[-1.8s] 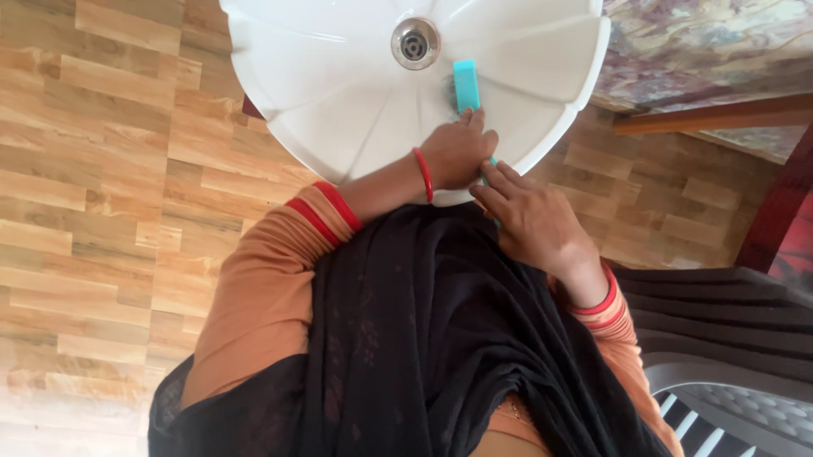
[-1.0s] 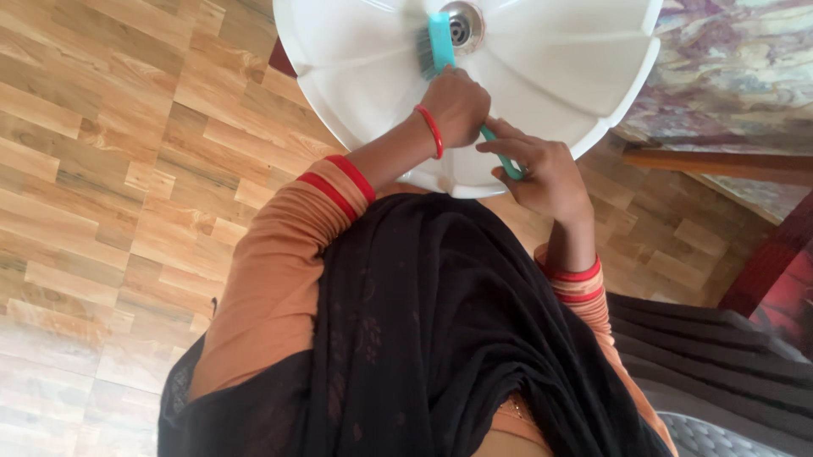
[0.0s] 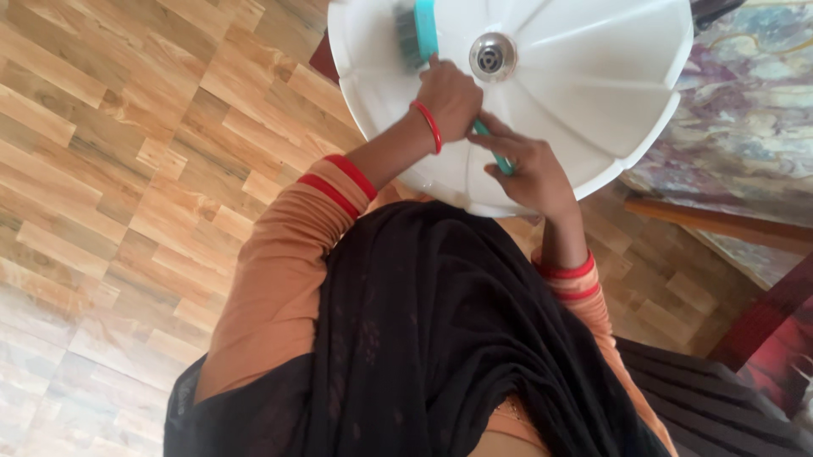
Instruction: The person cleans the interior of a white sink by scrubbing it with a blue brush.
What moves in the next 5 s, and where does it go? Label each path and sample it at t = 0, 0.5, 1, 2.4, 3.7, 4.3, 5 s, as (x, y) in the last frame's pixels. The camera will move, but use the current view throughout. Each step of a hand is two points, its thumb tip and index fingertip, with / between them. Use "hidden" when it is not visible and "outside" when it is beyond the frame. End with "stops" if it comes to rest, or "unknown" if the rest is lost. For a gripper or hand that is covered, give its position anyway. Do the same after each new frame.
blue scrub brush: (427, 41) (426, 36) (441, 24) (464, 43) outside (495, 18) (510, 72)
left hand: (465, 123)/(456, 111) (457, 127)/(450, 110) (458, 109)/(451, 90) (462, 114)/(465, 96) (477, 80)/(482, 54) (475, 91)/(485, 69) (480, 140)/(495, 126)
right hand: (487, 169)/(471, 134) (481, 178)/(461, 139) (472, 174)/(454, 131) (460, 186)/(450, 138) (478, 150)/(471, 138) (462, 151)/(466, 138) (486, 176)/(479, 144)

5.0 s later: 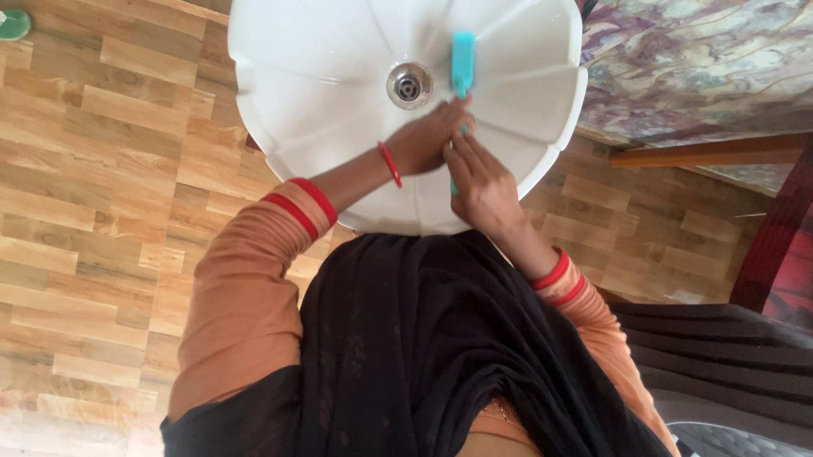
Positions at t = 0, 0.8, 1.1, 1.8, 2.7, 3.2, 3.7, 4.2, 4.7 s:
blue scrub brush: (461, 74) (463, 55) (468, 115) (454, 109) (440, 120) (432, 96) (426, 70) (397, 35) (386, 6)
left hand: (454, 144)/(464, 126) (469, 130)/(477, 109) (489, 177)/(490, 163) (485, 169)/(482, 152) (477, 175)/(470, 167) (473, 148)/(466, 142) (459, 130)/(453, 122) (432, 102)/(427, 94) (410, 77)/(408, 64)
right hand: (467, 174)/(451, 146) (482, 161)/(470, 141) (509, 203)/(492, 187) (507, 188)/(491, 172) (502, 196)/(487, 181) (498, 180)/(482, 160) (485, 166)/(466, 142) (468, 141)/(438, 113) (448, 123)/(418, 91)

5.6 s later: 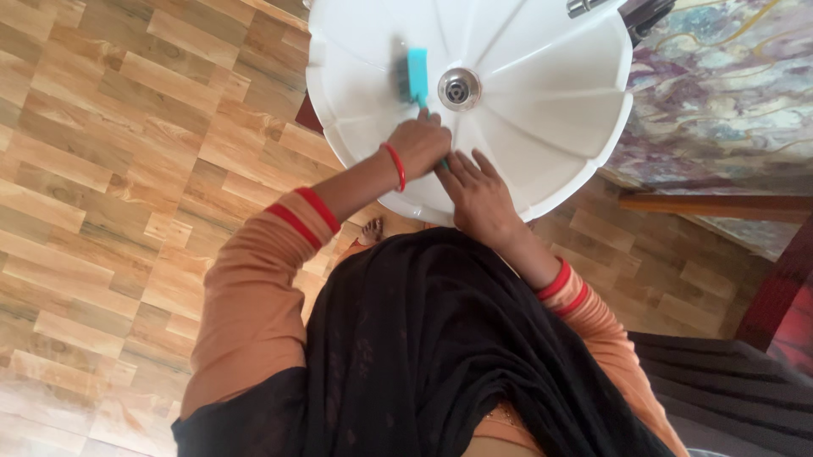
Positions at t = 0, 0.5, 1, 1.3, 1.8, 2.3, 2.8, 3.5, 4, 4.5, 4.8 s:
blue scrub brush: (418, 85) (428, 83) (439, 83) (467, 23) (481, 24) (480, 32) (510, 40) (497, 88) (489, 97) (445, 134) (462, 100)
left hand: (435, 151)/(434, 141) (440, 147)/(441, 134) (442, 145)/(443, 136) (462, 89)/(470, 74) (465, 86)/(474, 73) (467, 94)/(478, 81) (484, 111)/(493, 104) (476, 148)/(486, 139) (477, 156)/(486, 146) (458, 190)/(457, 186) (474, 159)/(471, 149)
right hand: (464, 189)/(440, 159) (463, 200)/(444, 168) (467, 194)/(449, 159) (473, 137)/(467, 121) (466, 137)/(468, 112) (472, 144)/(472, 119) (469, 151)/(476, 133) (467, 191)/(471, 164) (478, 206)/(479, 177) (489, 239)/(464, 204) (491, 202)/(471, 172)

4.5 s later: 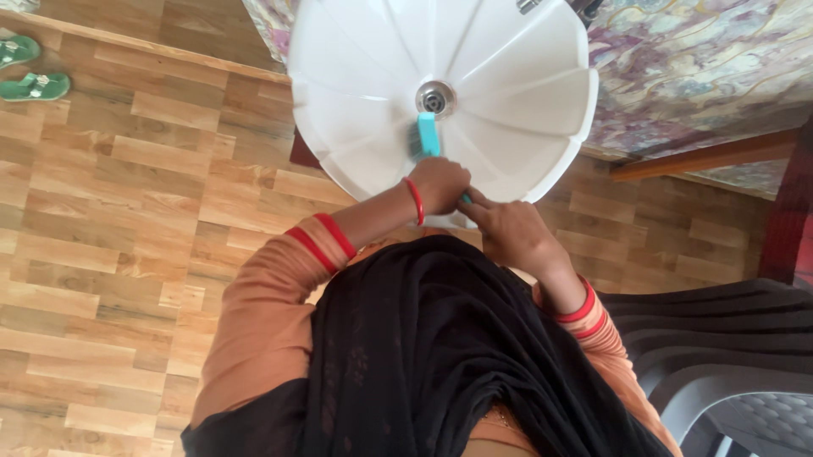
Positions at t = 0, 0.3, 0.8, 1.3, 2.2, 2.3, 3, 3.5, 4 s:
blue scrub brush: (429, 142) (439, 108) (404, 89) (388, 80) (391, 113) (383, 87) (386, 49) (394, 79) (409, 94)
left hand: (453, 193)/(451, 189) (461, 161)/(457, 152) (440, 145)/(435, 142) (418, 137)/(415, 127) (427, 159)/(424, 152) (417, 136)/(415, 128) (413, 109)/(411, 100) (425, 135)/(426, 128) (439, 153)/(439, 142)
right hand: (491, 231)/(461, 203) (486, 196)/(461, 172) (473, 181)/(442, 155) (459, 169)/(425, 147) (472, 186)/(436, 164) (461, 170)/(427, 145) (453, 150)/(421, 123) (470, 169)/(435, 145) (483, 184)/(450, 162)

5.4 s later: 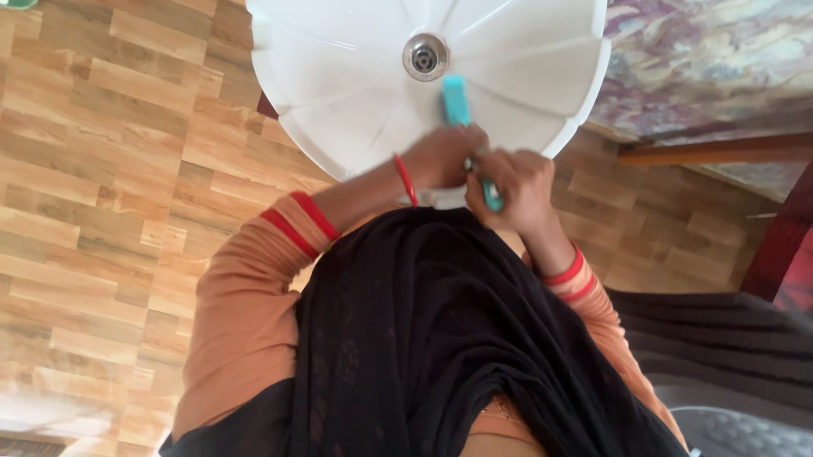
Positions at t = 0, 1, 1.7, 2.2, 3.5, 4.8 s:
blue scrub brush: (456, 109) (414, 56) (397, 85) (409, 93) (445, 29) (459, 81)
left hand: (472, 166)/(475, 149) (437, 118)/(438, 101) (440, 149)/(437, 131) (447, 152)/(444, 143) (455, 97)/(457, 83) (460, 146)/(462, 136)
right hand: (477, 176)/(478, 167) (457, 161)/(442, 126) (475, 176)/(447, 152) (477, 171)/(458, 149) (483, 140)/(465, 105) (474, 183)/(464, 163)

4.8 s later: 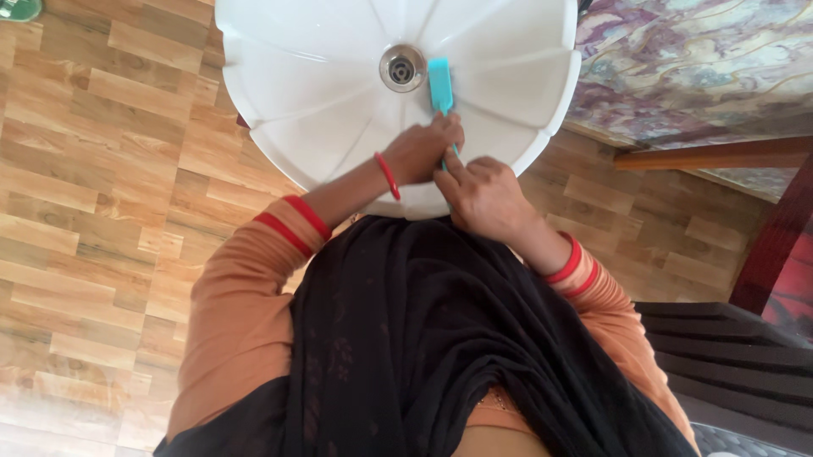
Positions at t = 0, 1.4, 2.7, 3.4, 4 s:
blue scrub brush: (441, 95) (404, 17) (380, 85) (437, 53) (450, 67)
left hand: (446, 157)/(448, 147) (435, 89)/(429, 72) (416, 153)/(409, 138) (458, 126)/(459, 104) (469, 131)/(470, 114)
right hand: (456, 193)/(446, 174) (465, 127)/(444, 104) (437, 190)/(423, 164) (462, 141)/(466, 124) (484, 152)/(476, 138)

